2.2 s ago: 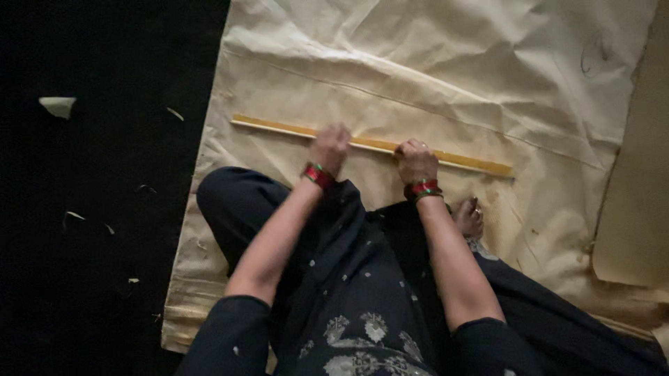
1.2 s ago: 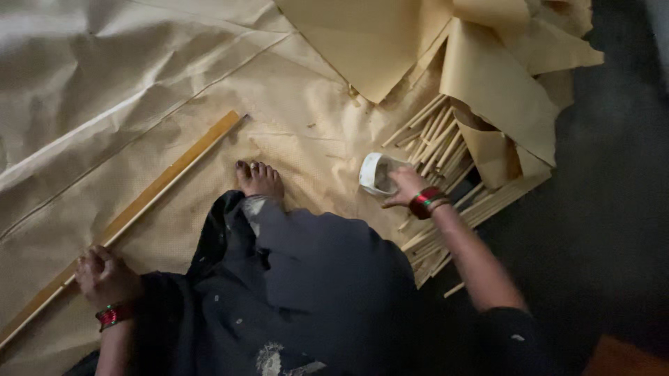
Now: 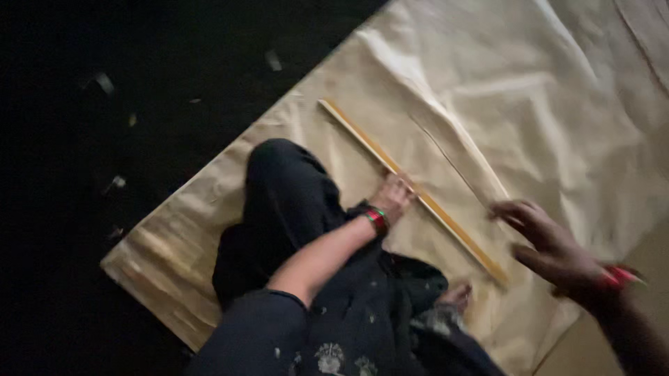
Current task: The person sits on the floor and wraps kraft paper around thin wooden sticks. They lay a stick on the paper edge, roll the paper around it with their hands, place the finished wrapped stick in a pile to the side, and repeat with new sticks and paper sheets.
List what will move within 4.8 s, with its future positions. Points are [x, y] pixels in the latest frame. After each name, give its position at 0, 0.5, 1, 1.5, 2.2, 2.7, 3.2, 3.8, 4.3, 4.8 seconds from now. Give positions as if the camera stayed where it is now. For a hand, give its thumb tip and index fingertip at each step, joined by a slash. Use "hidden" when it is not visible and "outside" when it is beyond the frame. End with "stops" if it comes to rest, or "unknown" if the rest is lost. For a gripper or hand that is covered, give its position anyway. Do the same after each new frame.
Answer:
rolled kraft paper tube: [410, 189] [403, 178] [408, 183] [410, 185] [406, 184] [402, 184] [399, 184] [393, 186] [381, 178] [376, 170]
left hand: [414, 196]/[420, 185] [426, 204]/[436, 186] [426, 207]/[435, 188] [422, 210]/[427, 195] [415, 218]/[419, 200] [413, 217]/[421, 197] [411, 214]/[419, 197] [391, 213]/[413, 201] [356, 186]/[374, 178] [356, 188]/[378, 176]
right hand: [514, 252]/[491, 213] [369, 122]/[336, 109] [377, 127]/[347, 116] [380, 138]/[353, 128] [389, 155]/[367, 137] [402, 175]/[384, 157] [424, 195]/[405, 182] [521, 324]/[507, 297] outside outside

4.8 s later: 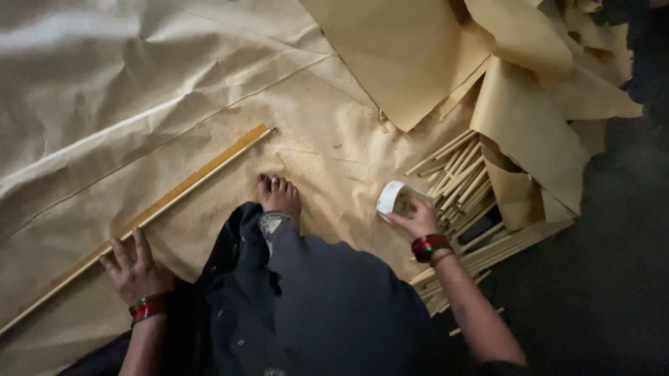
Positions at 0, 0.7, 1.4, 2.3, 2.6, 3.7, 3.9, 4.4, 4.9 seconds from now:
rolled kraft paper tube: [130, 232] [133, 223] [146, 220] [142, 227] [135, 231] [143, 230] [141, 233] [140, 234] [143, 229]
left hand: [153, 255]/[138, 230] [185, 216]/[166, 195] [185, 225]/[169, 202] [180, 231]/[167, 207] [177, 237]/[165, 210] [167, 255]/[157, 219] [165, 255]/[154, 220] [165, 257]/[154, 221] [177, 240]/[167, 210]
right hand: [393, 218]/[410, 202] [202, 160]/[186, 175] [243, 138]/[226, 152] [215, 158]/[205, 172] [222, 158]/[206, 171] [282, 115]/[265, 128] [281, 117]/[262, 134] [292, 115]/[275, 128] [248, 138]/[231, 121]

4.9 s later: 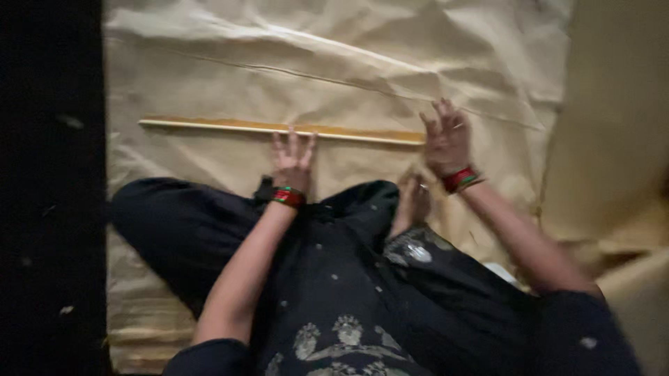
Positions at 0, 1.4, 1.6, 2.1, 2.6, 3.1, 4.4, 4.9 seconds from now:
rolled kraft paper tube: [287, 129] [329, 68] [324, 54] [319, 163] [326, 118] [321, 158] [320, 173] [337, 144]
left hand: [298, 156]/[315, 131] [326, 60]/[313, 26] [314, 54]/[314, 43] [295, 162]/[286, 141] [274, 57]/[251, 27] [270, 153]/[259, 136] [224, 147]/[205, 118] [230, 93]/[201, 60]
right hand: [420, 134]/[421, 111] [356, 11]/outside [375, 23]/outside [399, 192]/[421, 164] [408, 96]/[438, 69] [406, 173]/[435, 153] [416, 182]/[446, 166] [421, 137]/[455, 115]

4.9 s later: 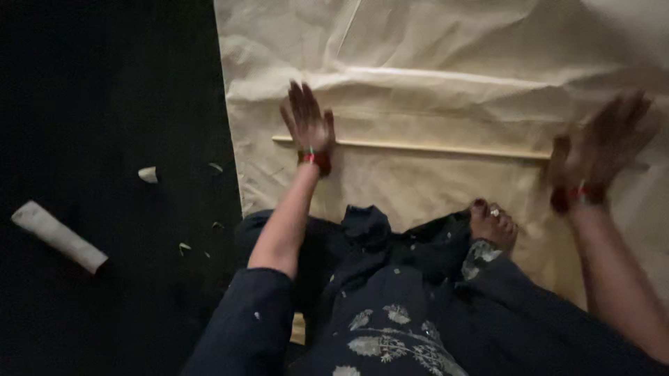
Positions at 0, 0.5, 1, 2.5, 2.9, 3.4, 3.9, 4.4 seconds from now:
rolled kraft paper tube: [439, 149] [433, 167] [442, 140] [448, 160] [443, 130] [441, 174] [453, 140] [448, 182]
left hand: [328, 108]/[301, 83] [351, 140]/[331, 115] [349, 91]/[327, 65] [359, 150]/[332, 128] [357, 100]/[323, 75] [443, 166]/[428, 135] [458, 120]/[446, 82] [351, 168]/[327, 147]
right hand: [559, 130]/[623, 95] [549, 189]/[609, 165] [536, 153]/[610, 111] [474, 155]/[511, 116] [470, 105]/[514, 58] [507, 178]/[563, 156] [533, 121]/[588, 88] [520, 195]/[571, 168]

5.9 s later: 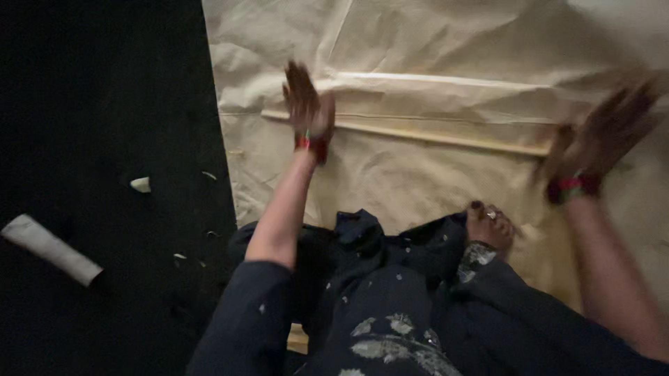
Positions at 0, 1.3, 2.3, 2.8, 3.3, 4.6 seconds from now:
rolled kraft paper tube: [434, 138] hidden [212, 219] [556, 192] outside hidden
left hand: [328, 91]/[297, 63] [375, 183]/[371, 169] [212, 225]/[203, 221] [431, 155]/[432, 128] [373, 151]/[380, 140] [399, 151]/[406, 148]
right hand: [572, 122]/[630, 95] [370, 129]/[374, 96] [406, 156]/[409, 130] [551, 195]/[574, 180] outside outside

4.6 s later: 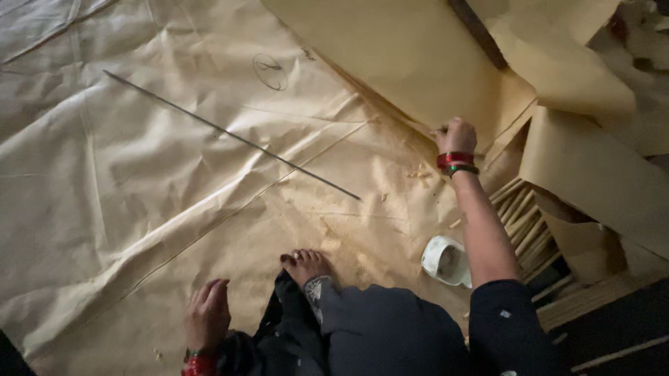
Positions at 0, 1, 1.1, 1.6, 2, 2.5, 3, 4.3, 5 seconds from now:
large kraft paper sheet: [402, 52] [402, 52] [402, 52] [354, 15] [273, 63] [238, 101] [199, 146] [153, 174] [158, 219]
long dark flat bar: [476, 29] [476, 29] [476, 29] [476, 29] [355, 30] [327, 58] [261, 67] [347, 30] [347, 30]
left hand: [223, 287]/[227, 280] [350, 123]/[337, 125] [368, 111]/[360, 114] [316, 51]/[322, 62] [168, 146]/[176, 155] [129, 216]/[134, 222] [135, 324]/[141, 327] [255, 289]/[244, 249] [236, 367]/[233, 361]
right hand: [435, 128]/[441, 128] [317, 244]/[319, 224] [345, 227]/[343, 211] [311, 209]/[314, 176] [317, 203]/[325, 183] [341, 233]/[347, 226] [318, 174]/[330, 147] [317, 213]/[315, 195] [296, 199]/[296, 191]

